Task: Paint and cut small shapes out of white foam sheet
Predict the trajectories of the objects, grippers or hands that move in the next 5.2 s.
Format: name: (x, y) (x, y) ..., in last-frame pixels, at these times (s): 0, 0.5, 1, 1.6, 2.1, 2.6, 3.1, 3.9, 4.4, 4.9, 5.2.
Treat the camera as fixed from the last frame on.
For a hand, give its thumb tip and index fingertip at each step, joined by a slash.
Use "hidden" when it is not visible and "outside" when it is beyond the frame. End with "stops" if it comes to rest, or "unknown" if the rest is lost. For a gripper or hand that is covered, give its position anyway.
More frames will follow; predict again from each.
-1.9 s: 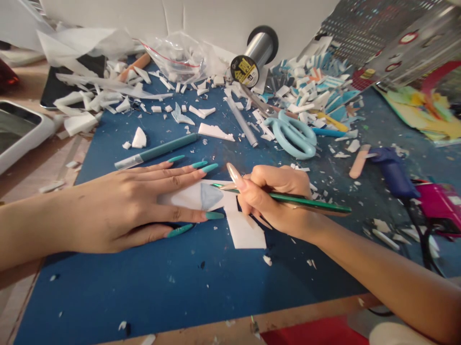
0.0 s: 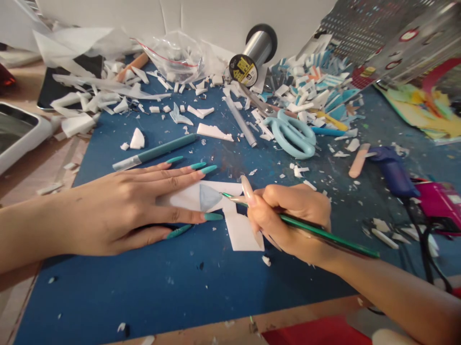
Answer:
green craft knife: (298, 223) (359, 219) (363, 233) (272, 162) (282, 157) (282, 163) (270, 212) (256, 207) (282, 148) (275, 134) (293, 121)
white rectangular foam sheet: (183, 197) (183, 197) (176, 196) (173, 203) (167, 206) (158, 178) stops
irregular white foam offcut: (241, 227) (241, 227) (254, 211) (264, 229) (267, 223) (253, 212) (239, 255) (243, 261) (256, 186) (242, 165) (242, 165)
pale blue painted foam triangle: (209, 197) (209, 197) (210, 188) (218, 195) (229, 204) (218, 186) (199, 207) (196, 215) (180, 194) (176, 179) (178, 176)
left hand: (170, 224)/(205, 219) (165, 218)/(207, 220) (176, 210)/(191, 145) (174, 217)/(195, 166) (170, 224)/(195, 173) (158, 186)/(167, 111) (199, 215)/(182, 225) (200, 225)/(188, 229) (187, 198)/(173, 213) (189, 188)/(199, 163) (177, 172)/(191, 146)
right hand: (245, 197)/(271, 235) (293, 181)/(308, 223) (293, 170)/(278, 179) (213, 204)/(240, 170) (230, 210)/(247, 170) (226, 183)/(247, 164) (207, 193)/(224, 206) (202, 198)/(222, 210) (250, 132)/(259, 155) (271, 149)/(283, 76) (259, 145)/(267, 90)

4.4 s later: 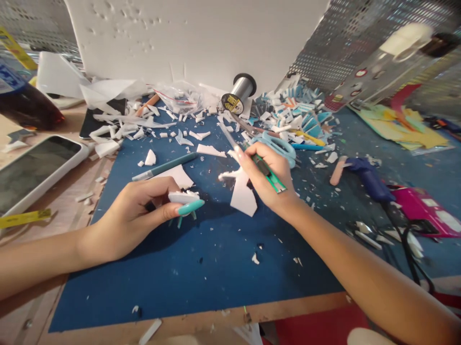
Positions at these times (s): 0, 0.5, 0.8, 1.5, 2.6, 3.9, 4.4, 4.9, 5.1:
green craft knife: (258, 162) (251, 153) (260, 144) (238, 145) (219, 171) (214, 183) (212, 185) (210, 186) (208, 187)
irregular white foam offcut: (241, 191) (225, 161) stops
pale blue painted foam triangle: (184, 198) (181, 187) (182, 184) (179, 187) (176, 184) (177, 191) (178, 193) (178, 196) (179, 197)
left hand: (189, 199)/(178, 212) (191, 191)/(198, 174) (183, 179)/(192, 162) (184, 201)/(184, 171) (179, 194)/(179, 174) (180, 196)/(176, 186) (181, 196)/(175, 188) (184, 197)/(185, 198) (184, 197)/(187, 196)
right hand: (234, 152)/(243, 168) (251, 163)/(250, 117) (240, 160)/(241, 125) (226, 164)/(221, 154) (225, 181)/(223, 187) (225, 189)/(207, 174) (225, 191)/(206, 175) (222, 193)/(206, 177) (220, 194)/(204, 177)

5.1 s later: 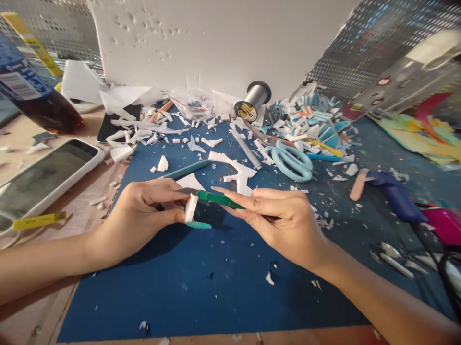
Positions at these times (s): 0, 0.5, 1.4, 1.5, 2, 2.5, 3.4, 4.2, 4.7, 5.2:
green craft knife: (222, 199) (221, 201) (224, 206) (222, 206) (232, 195) (248, 175) (273, 167) (256, 161) (242, 171) (224, 197)
pale blue painted foam triangle: (191, 208) (190, 205) (189, 204) (190, 204) (187, 196) (193, 203) (207, 221) (195, 197) (197, 200) (200, 211)
left hand: (197, 209)/(201, 208) (192, 207)/(201, 205) (190, 204)/(202, 193) (190, 204)/(203, 193) (189, 203)/(196, 190) (199, 220)/(208, 189) (207, 237)/(214, 212) (201, 212)/(209, 184) (201, 217)/(197, 189) (201, 218)/(204, 197)
right hand: (234, 207)/(218, 188) (237, 209)/(221, 190) (234, 211)/(219, 196) (234, 211)/(218, 196) (242, 205)/(226, 185) (237, 194)/(227, 188) (222, 197)/(217, 204) (243, 171)/(238, 179) (230, 192)/(223, 194) (214, 234)/(192, 221)

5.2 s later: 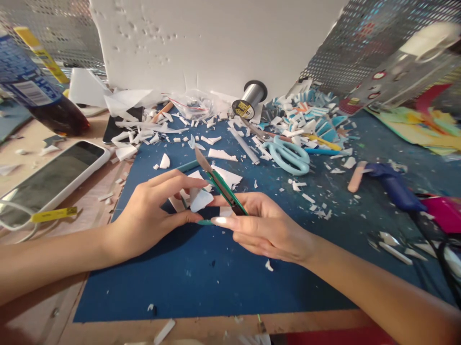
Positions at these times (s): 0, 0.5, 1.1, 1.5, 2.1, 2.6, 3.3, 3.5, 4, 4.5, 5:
green craft knife: (222, 186) (234, 181) (228, 191) (223, 193) (219, 193) (220, 199) (225, 188) (229, 177) (225, 195) (231, 187) (253, 159)
irregular white foam offcut: (227, 185) (227, 185) (227, 185) (227, 185) (227, 185) (227, 185) (227, 185) (227, 185) (227, 185) (227, 185) (265, 140)
pale blue painted foam triangle: (201, 200) (191, 188) (190, 193) (192, 194) (190, 191) (189, 189) (189, 188) (190, 187) (199, 203) (194, 192) (190, 187)
left hand: (202, 208)/(205, 189) (202, 209)/(198, 182) (201, 215)/(202, 184) (207, 216)/(204, 188) (207, 210)/(202, 183) (205, 205)/(200, 184) (201, 209)/(199, 181) (200, 204)/(199, 171) (206, 215)/(203, 192) (195, 198)/(206, 176) (186, 190)/(189, 164)
right hand: (214, 218)/(193, 209) (233, 192)/(231, 198) (227, 198)/(218, 195) (223, 200)/(215, 200) (221, 202)/(209, 199) (219, 207)/(209, 206) (225, 197)/(214, 200) (227, 189)/(212, 193) (204, 225)/(201, 224) (212, 201)/(212, 211) (236, 172)/(240, 160)

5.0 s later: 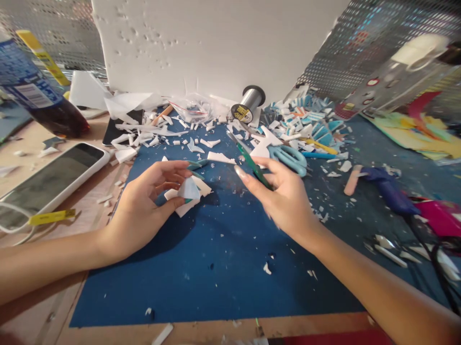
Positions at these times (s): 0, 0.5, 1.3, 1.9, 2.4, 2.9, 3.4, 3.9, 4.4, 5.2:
green craft knife: (251, 163) (227, 193) (221, 200) (215, 191) (214, 194) (216, 199) (218, 199) (216, 200) (214, 201) (213, 206)
pale blue painted foam triangle: (189, 190) (201, 202) (196, 201) (190, 196) (189, 200) (191, 206) (191, 205) (192, 208) (191, 203) (190, 201)
left hand: (185, 193)/(188, 167) (195, 206)/(198, 185) (199, 208)/(202, 195) (196, 203)/(196, 169) (193, 204)/(196, 183) (197, 208)/(200, 189) (198, 209)/(199, 192) stops
right hand: (234, 176)/(239, 163) (205, 211)/(198, 216) (210, 221)/(199, 219) (224, 196)/(227, 216) (224, 199)/(229, 222) (224, 201)/(230, 225) (225, 201)/(236, 225) (223, 202)/(235, 226) (224, 206)/(232, 229) (221, 210)/(232, 233)

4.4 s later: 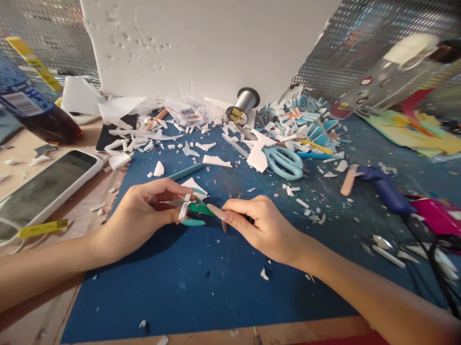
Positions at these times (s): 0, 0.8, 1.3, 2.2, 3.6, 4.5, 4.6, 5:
green craft knife: (205, 210) (206, 214) (234, 174) (234, 189) (247, 188) stops
pale blue painted foam triangle: (184, 210) (184, 208) (185, 197) hidden (209, 209) stops
gray-blue paint marker: (237, 147) (237, 147) (237, 147) (237, 147) hidden (231, 237) (234, 237) (302, 173)
left hand: (193, 211)/(193, 198) (193, 212)/(191, 200) (187, 204)/(187, 185) (211, 227)/(194, 202) (183, 188)/(180, 180) (193, 258)/(186, 257) (188, 249)/(181, 257) (191, 288)/(186, 269)
right hand: (218, 212)/(227, 235) (215, 216)/(227, 239) (241, 177)/(239, 206) (233, 194)/(233, 191) (239, 130)/(231, 130) (211, 252)/(198, 261) (243, 245)/(225, 256) (320, 137)/(281, 167)

